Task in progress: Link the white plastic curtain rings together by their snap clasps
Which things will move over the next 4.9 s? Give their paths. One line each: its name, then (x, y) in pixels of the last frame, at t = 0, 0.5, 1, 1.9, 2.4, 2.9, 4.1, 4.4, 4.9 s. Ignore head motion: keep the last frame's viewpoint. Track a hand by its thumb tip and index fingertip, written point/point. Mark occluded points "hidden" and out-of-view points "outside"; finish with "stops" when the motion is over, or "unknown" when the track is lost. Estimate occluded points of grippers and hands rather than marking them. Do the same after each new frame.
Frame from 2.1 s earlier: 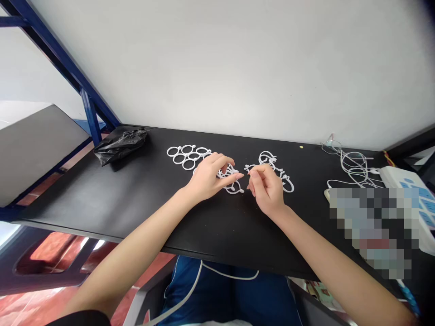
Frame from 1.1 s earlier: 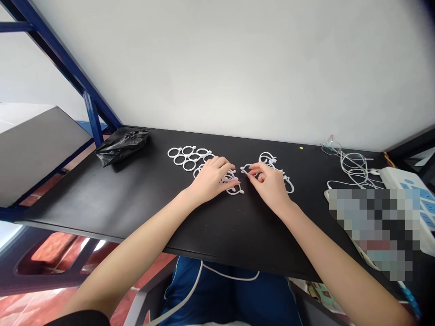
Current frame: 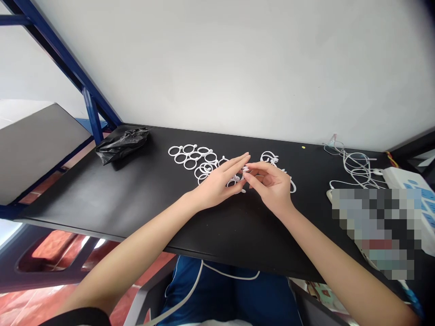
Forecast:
white plastic curtain ring: (241, 173) (240, 172) (234, 176) (234, 181) (234, 182) (229, 170) hidden hidden hidden
white plastic curtain ring: hidden hidden (269, 167) (269, 167) (269, 167) (268, 167) (248, 165) (243, 169) (240, 172)
left hand: (243, 180)/(255, 157) (248, 181)/(250, 161) (243, 173)/(237, 171) (243, 176)/(240, 179) (243, 178)/(240, 180) (241, 176)/(233, 167) (246, 175)/(249, 163) (248, 175)/(251, 177) (249, 178)/(247, 181)
right hand: (246, 175)/(246, 168) (249, 175)/(251, 173) (246, 180)/(240, 179) (249, 184)/(245, 192) (249, 185)/(244, 191) (255, 170)/(259, 174) (249, 177)/(245, 180) (242, 184)/(238, 190) (239, 191)/(235, 194)

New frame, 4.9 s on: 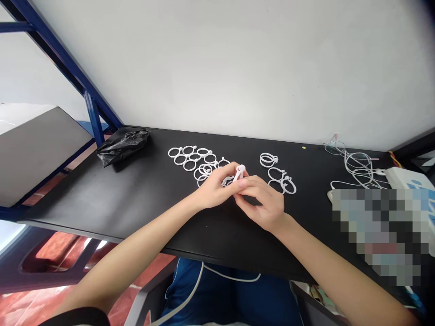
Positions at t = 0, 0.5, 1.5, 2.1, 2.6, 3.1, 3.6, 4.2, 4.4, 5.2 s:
white plastic curtain ring: (238, 174) (239, 176) (233, 191) (231, 191) (231, 192) (231, 192) (234, 186) stops
white plastic curtain ring: (267, 158) (267, 158) (267, 158) (267, 158) (267, 158) (267, 158) (266, 160) (262, 164) (264, 157) (243, 168)
left hand: (247, 179)/(246, 182) (248, 178)/(241, 186) (249, 196)/(234, 197) (237, 185)/(230, 196) (236, 186)/(228, 198) (237, 186)/(228, 198) (250, 192)/(241, 182) (243, 194)/(242, 180) (247, 193)/(245, 174) (244, 185)/(252, 163)
right hand: (238, 192)/(234, 196) (249, 185)/(246, 183) (244, 188)/(250, 200) (244, 191)/(244, 203) (246, 192)/(246, 206) (245, 193)/(245, 207) (263, 167)/(263, 164) (262, 170)/(258, 169) (260, 164)/(257, 170) (247, 180)/(238, 184)

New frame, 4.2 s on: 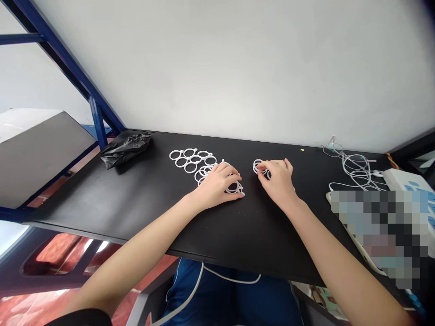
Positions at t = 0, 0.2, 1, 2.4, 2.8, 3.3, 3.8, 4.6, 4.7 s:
white plastic curtain ring: (260, 166) (262, 159) (242, 170) (237, 170) (235, 173) (232, 176) (233, 177) stops
left hand: (242, 195)/(242, 182) (246, 195)/(244, 176) (243, 186)/(250, 165) (244, 176)/(246, 161) (246, 182)/(244, 168) (246, 182)/(242, 175) stops
right hand: (261, 172)/(257, 171) (259, 166)/(256, 172) (246, 181)/(237, 185) (249, 176)/(242, 171) (246, 180)/(244, 183) (246, 182)/(245, 188) (246, 185)/(246, 192) stops

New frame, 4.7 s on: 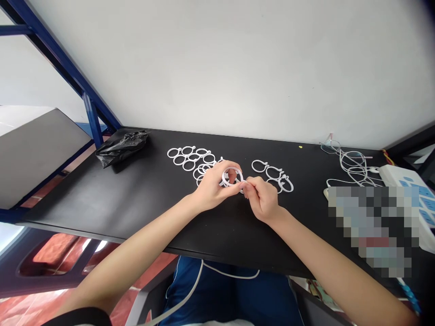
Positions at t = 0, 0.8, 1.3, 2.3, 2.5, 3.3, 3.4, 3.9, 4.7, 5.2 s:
white plastic curtain ring: (232, 177) (236, 185) (231, 176) (235, 169) (235, 169) hidden hidden hidden hidden hidden
white plastic curtain ring: (259, 167) (259, 167) (259, 167) (252, 171) (253, 172) (239, 167) (242, 167) (238, 168) (233, 169) (233, 171)
left hand: (245, 182)/(241, 174) (245, 183)/(241, 188) (236, 172)/(231, 178) (232, 178)/(232, 167) (231, 179)/(233, 166) (239, 169)/(233, 179) (240, 170)/(234, 180) (232, 160)/(232, 174) (235, 164)/(234, 172) (244, 179)/(241, 165)
right hand: (246, 185)/(244, 192) (251, 176)/(248, 182) (247, 170)/(248, 170) (256, 178)/(245, 176) (253, 177)/(245, 176) (242, 179)/(237, 182) (243, 180)/(238, 182) (244, 178)/(243, 165) (244, 178)/(236, 176) (244, 179)/(238, 174)

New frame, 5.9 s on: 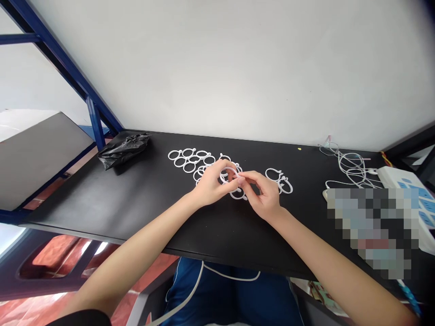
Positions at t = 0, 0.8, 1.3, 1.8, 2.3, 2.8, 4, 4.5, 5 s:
white plastic curtain ring: (229, 175) (231, 179) (231, 180) (231, 180) (231, 180) (231, 180) (233, 170) stops
white plastic curtain ring: (285, 186) (285, 186) (285, 186) (285, 186) (285, 186) (285, 186) (285, 186) (259, 175) (254, 170)
right hand: (241, 181)/(237, 176) (245, 181)/(247, 192) (246, 182)/(245, 192) (246, 182)/(245, 192) (245, 182)/(247, 192) (246, 181)/(246, 191) (260, 180)/(251, 176) (258, 181)/(248, 178) (255, 176)/(246, 179)

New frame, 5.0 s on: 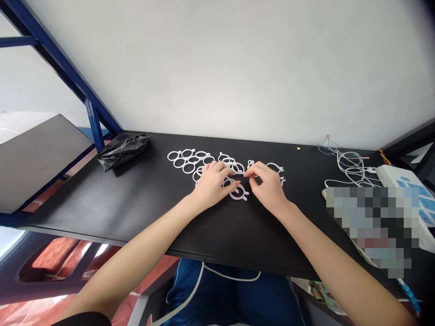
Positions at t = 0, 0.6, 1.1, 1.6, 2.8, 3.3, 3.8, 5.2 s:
white plastic curtain ring: (253, 170) (239, 170) (240, 172) (240, 174) (231, 174) (228, 175) (223, 181) (217, 191)
left hand: (238, 182)/(233, 176) (238, 174)/(239, 177) (242, 178)/(236, 182) (243, 180)/(241, 170) (240, 172)/(240, 168) (234, 168)/(233, 174) (233, 174)/(231, 172) (231, 189)/(229, 182)
right hand: (255, 176)/(246, 179) (243, 183)/(241, 195) (244, 183)/(241, 194) (251, 178)/(247, 177) (238, 180)/(239, 178) (236, 181)/(236, 177) (239, 187)/(233, 187) (237, 198)/(232, 194)

